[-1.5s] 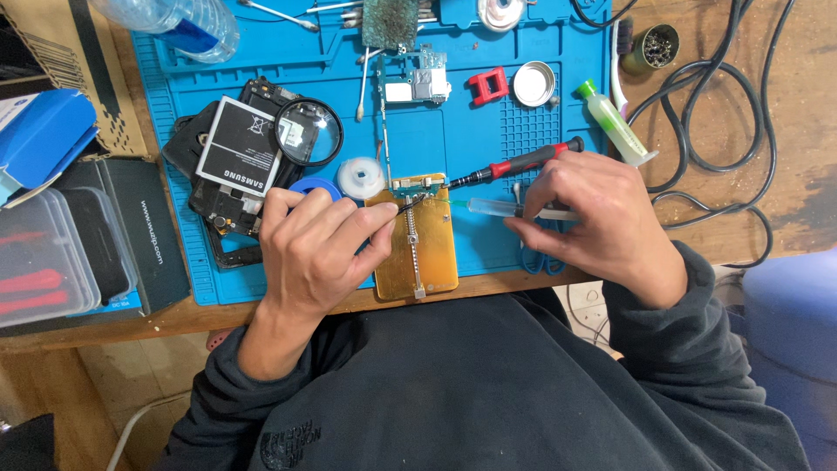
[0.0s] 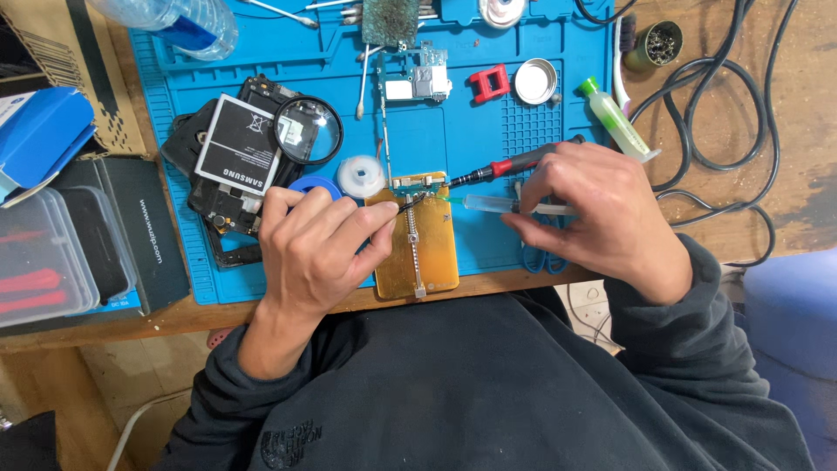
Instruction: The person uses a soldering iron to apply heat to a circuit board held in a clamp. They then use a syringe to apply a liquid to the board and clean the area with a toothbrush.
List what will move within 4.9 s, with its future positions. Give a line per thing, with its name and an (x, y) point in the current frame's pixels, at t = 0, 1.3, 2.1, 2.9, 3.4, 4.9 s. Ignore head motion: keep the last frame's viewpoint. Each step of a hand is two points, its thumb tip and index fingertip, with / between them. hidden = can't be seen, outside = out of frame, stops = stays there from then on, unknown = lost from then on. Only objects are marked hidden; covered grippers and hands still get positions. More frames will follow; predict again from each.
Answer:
black curved tweezers: (399, 209) (399, 209) (398, 210) (400, 213) (399, 217) (413, 235)
left hand: (383, 202)/(387, 211) (383, 202)/(389, 213) (386, 203)/(388, 211) (387, 205)/(389, 213) (387, 210)/(389, 216) (401, 223)/(401, 232)
right hand: (501, 214)/(533, 208) (523, 203)/(547, 201) (525, 204)/(551, 199) (523, 199)/(547, 197) (523, 208)/(546, 204) (530, 213)/(551, 209)

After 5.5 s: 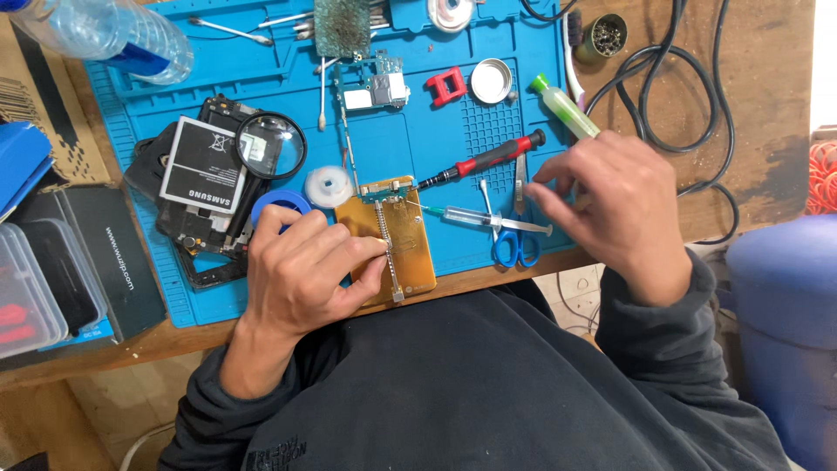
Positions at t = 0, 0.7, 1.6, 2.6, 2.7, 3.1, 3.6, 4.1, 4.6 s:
black curved tweezers: (391, 249) (410, 312) (412, 257) (420, 251) (421, 252) (420, 257) (422, 256) (413, 251) (398, 261)
pink and white toothbrush: (573, 81) (573, 81) (573, 81) (573, 81) (573, 81) (573, 81) (580, 87) (648, 77) (510, 180)
left hand: (375, 239)/(376, 249) (405, 305)/(393, 307) (400, 263)/(398, 263) (409, 265)/(409, 261) (412, 265)/(411, 262) (411, 268)/(412, 266) (411, 270)/(412, 266) (396, 267)/(412, 267) (384, 270)/(402, 273)
right hand: (525, 183)/(551, 184) (474, 230)/(487, 228) (598, 170)/(627, 174) (573, 190)/(597, 179) (580, 192)/(605, 189) (626, 92)/(638, 115) (585, 101)/(606, 95) (625, 80)/(645, 85) (516, 181)/(487, 168)

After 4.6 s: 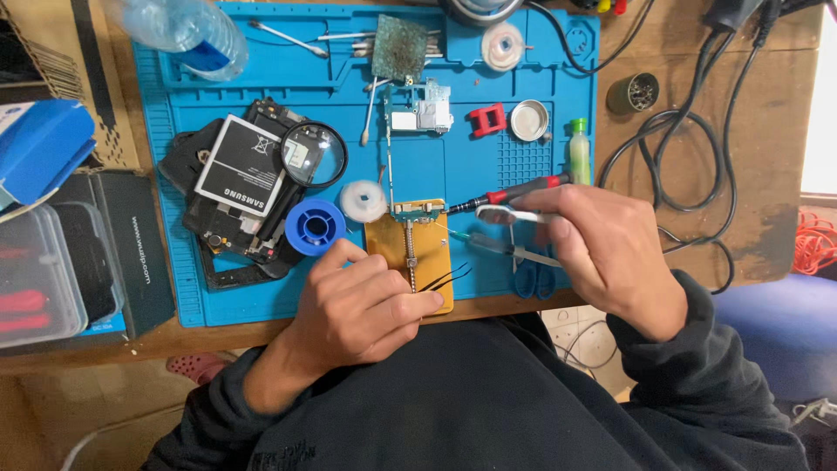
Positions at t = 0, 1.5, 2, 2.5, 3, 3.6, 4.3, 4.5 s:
pink and white toothbrush: (543, 218) (493, 208) (481, 228) (492, 222) (491, 223) (496, 219) (490, 220) (485, 219)
left hand: (417, 293)/(434, 298) (413, 276)/(433, 287) (421, 278)/(434, 285) stops
right hand: (557, 223)/(521, 205) (499, 210)/(499, 202) (479, 234)/(504, 229) (498, 221)/(504, 214) (496, 227)/(507, 217) (502, 221)/(512, 211) (498, 219)/(497, 212) (489, 217)/(492, 210)

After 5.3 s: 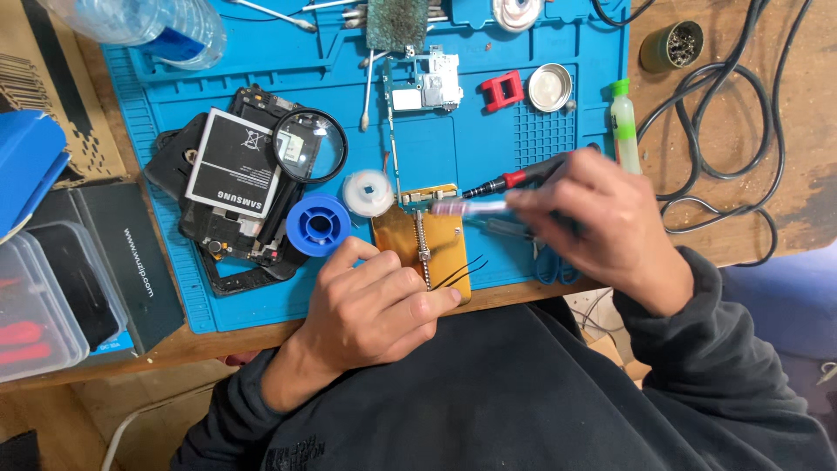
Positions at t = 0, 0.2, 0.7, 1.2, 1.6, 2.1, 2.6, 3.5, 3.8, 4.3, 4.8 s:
right hand: (517, 208)/(522, 201) (521, 206)/(531, 199) (507, 220)/(517, 213) (518, 207)/(524, 198) (523, 214)/(524, 202) (537, 203)/(538, 196) (507, 212)/(516, 207) (502, 208)/(513, 207) (508, 219)/(520, 214) (517, 208)/(524, 207) (523, 210)/(526, 202)

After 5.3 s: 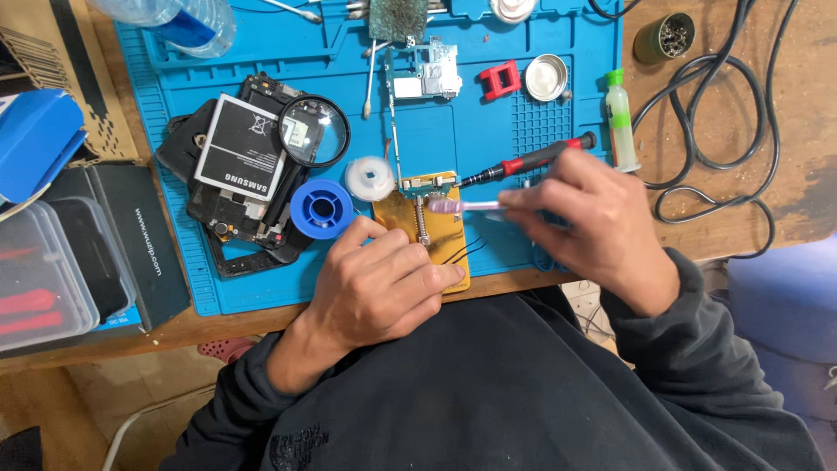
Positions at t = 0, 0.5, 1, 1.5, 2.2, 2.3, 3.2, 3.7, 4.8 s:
pink and white toothbrush: (507, 204) (506, 197) (514, 182) (514, 199) (505, 191) (497, 201) (514, 191) (487, 198) (510, 194)
right hand: (505, 207)/(523, 204) (504, 198)/(517, 193) (514, 182)/(525, 179) (511, 196)/(532, 198) (505, 188)/(519, 187) (493, 198)/(514, 198) (513, 190)/(533, 187) (482, 199)/(496, 194) (506, 194)/(522, 192)

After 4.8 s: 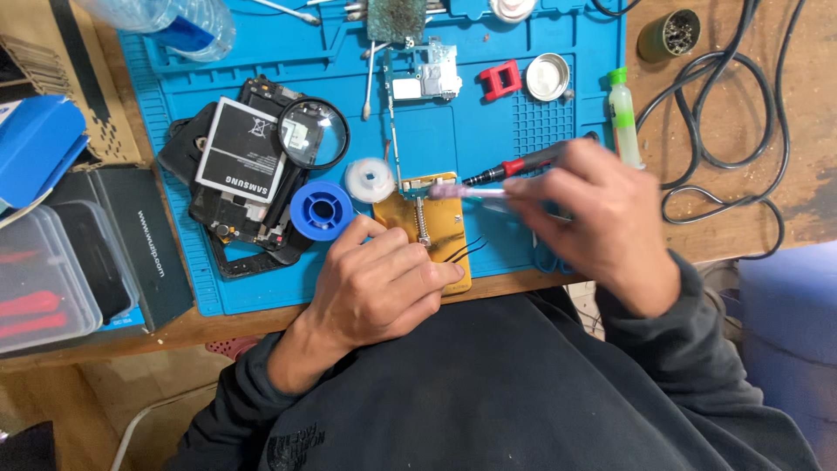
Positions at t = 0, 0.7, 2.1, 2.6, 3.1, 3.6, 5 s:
black curved tweezers: (450, 258) (450, 258) (460, 282) (458, 276) (461, 262) (461, 262) (434, 262)
pink and white toothbrush: (510, 194) (510, 194) (503, 148) (503, 148) (503, 148) (522, 134) (507, 198)
left hand: (441, 262)/(450, 273) (441, 262)/(449, 273) (445, 298)/(459, 301) (445, 293)/(456, 295) (441, 274)/(459, 281) (444, 272)/(459, 279) (458, 253)/(442, 271)
right hand: (506, 194)/(522, 191) (505, 191)/(527, 193) outside (364, 26)/outside (535, 146)/(543, 105) (544, 145)/(572, 124) (496, 195)/(515, 190)

